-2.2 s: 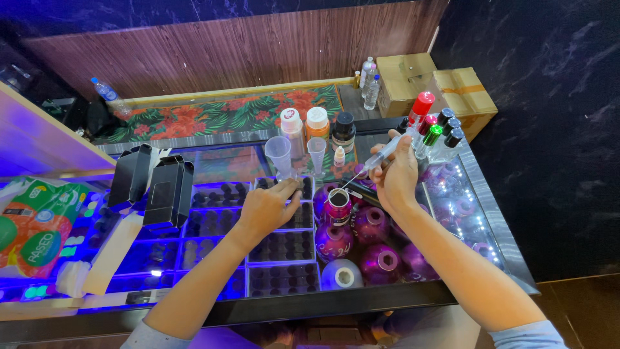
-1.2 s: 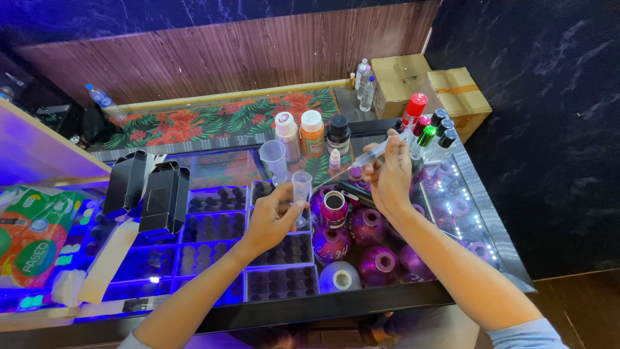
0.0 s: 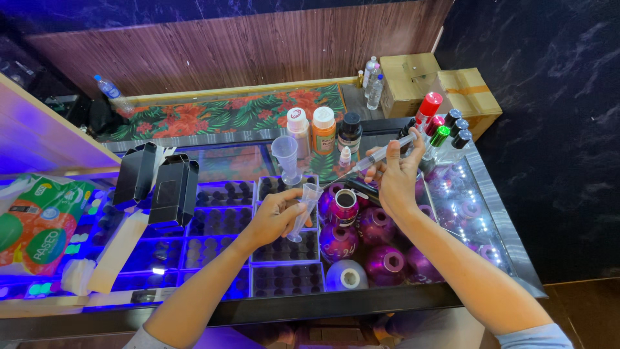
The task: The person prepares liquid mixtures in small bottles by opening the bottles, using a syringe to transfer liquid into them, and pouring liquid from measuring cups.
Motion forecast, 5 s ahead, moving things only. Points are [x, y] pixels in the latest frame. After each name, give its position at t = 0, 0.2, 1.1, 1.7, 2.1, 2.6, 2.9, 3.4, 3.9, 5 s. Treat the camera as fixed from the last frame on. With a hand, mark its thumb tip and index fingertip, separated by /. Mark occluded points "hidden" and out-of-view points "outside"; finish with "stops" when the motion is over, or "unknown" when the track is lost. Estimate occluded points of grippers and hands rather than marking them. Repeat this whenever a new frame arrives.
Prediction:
small clear measuring cup: [305, 206] [305, 205] [305, 194] stops
left hand: [305, 205]/[319, 195] [305, 206]/[318, 196] [303, 200]/[310, 178] [302, 203]/[314, 184] [295, 198]/[312, 185] stops
right hand: [398, 143]/[414, 129] [398, 142]/[413, 128] [411, 140]/[419, 131] stops

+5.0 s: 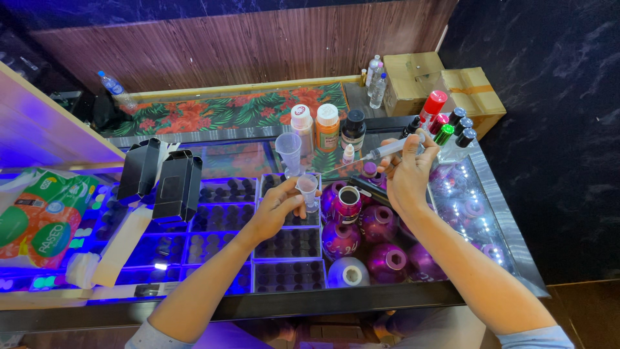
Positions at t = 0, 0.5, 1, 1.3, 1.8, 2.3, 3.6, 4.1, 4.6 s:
clear syringe with long needle: [387, 149] [387, 149] [387, 150] [386, 149] [390, 148] [394, 148] [376, 166] [354, 210] [354, 210]
small clear measuring cup: [308, 191] [307, 191] [307, 191] [309, 185] [312, 177] stops
small magenta metal bottle: [349, 204] [349, 204] [349, 204] [349, 204] [349, 204] [333, 207] [324, 209] [329, 211] [332, 210]
left hand: [301, 196]/[316, 184] [302, 196]/[317, 184] [306, 210]/[302, 193] [308, 206]/[296, 205] [342, 224]/[336, 194] [331, 227]/[331, 193] [325, 232]/[327, 197] [332, 231]/[330, 199] [333, 231]/[332, 194]
right hand: [418, 137]/[419, 133] [418, 138]/[417, 132] [416, 138]/[414, 134] [417, 138]/[414, 135] [419, 136]/[415, 134] [422, 134]/[417, 131] [368, 152]/[363, 140] [367, 169]/[360, 166] [368, 165]/[360, 155]

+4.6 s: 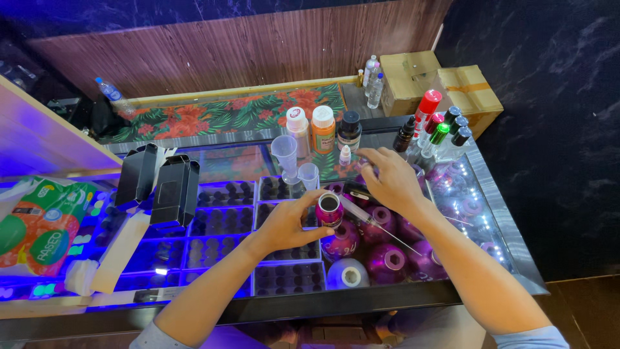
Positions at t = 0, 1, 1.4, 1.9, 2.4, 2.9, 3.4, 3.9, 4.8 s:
small magenta metal bottle: [329, 210] [328, 212] [328, 212] [328, 211] [328, 211] [328, 212] [363, 188] [380, 156] [375, 126]
purple bottle cap: [364, 169] [330, 199] [329, 199] [329, 201] [329, 201] [329, 202] [369, 170] [384, 140] [379, 112]
left hand: [331, 232]/[329, 195] [331, 233]/[332, 198] [330, 232]/[332, 198] [330, 233]/[332, 194] [330, 232]/[332, 194] [330, 232]/[332, 194] [326, 219]/[325, 199] [317, 204]/[311, 207] [307, 199]/[305, 197]
right hand: [365, 165]/[357, 156] [326, 210]/[323, 196] [328, 207]/[319, 202] [326, 213]/[327, 194] [327, 214]/[331, 189] [324, 211]/[324, 188] [361, 178]/[361, 171] [379, 149]/[383, 136] [356, 166]/[366, 155]

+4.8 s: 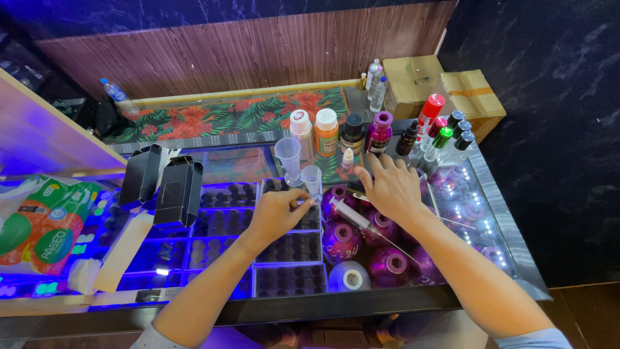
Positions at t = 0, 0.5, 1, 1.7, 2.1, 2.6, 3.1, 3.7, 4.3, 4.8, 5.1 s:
large clear measuring cup: [290, 159] [290, 159] [289, 159] [308, 179] [315, 190] [316, 192] stops
small clear measuring cup: [313, 181] [315, 184] [336, 182] [358, 157] [353, 159] [351, 163] stops
left hand: [310, 201]/[307, 199] [317, 202]/[314, 193] [295, 181]/[276, 170] [308, 194]/[300, 166] [312, 201]/[315, 174] [311, 201]/[317, 177] [310, 201]/[316, 178] [311, 202]/[317, 179] stops
right hand: [359, 168]/[369, 158] [325, 199]/[330, 165] [325, 192]/[338, 170] [355, 164]/[362, 138] [357, 165]/[352, 147] [353, 166]/[347, 152] stops

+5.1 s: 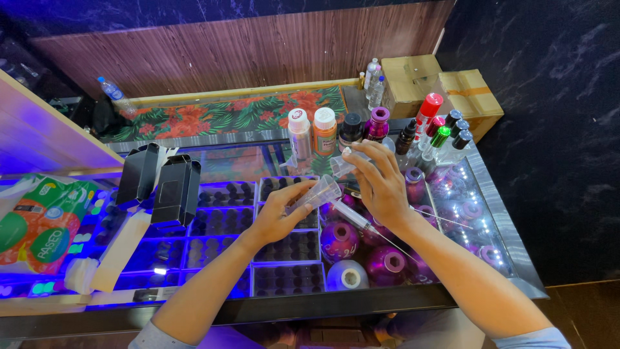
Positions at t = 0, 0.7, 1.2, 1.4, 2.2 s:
right hand: [355, 166]/[343, 155] [357, 166]/[345, 155] [355, 166]/[339, 161] [354, 168]/[334, 167] [355, 166]/[362, 148]

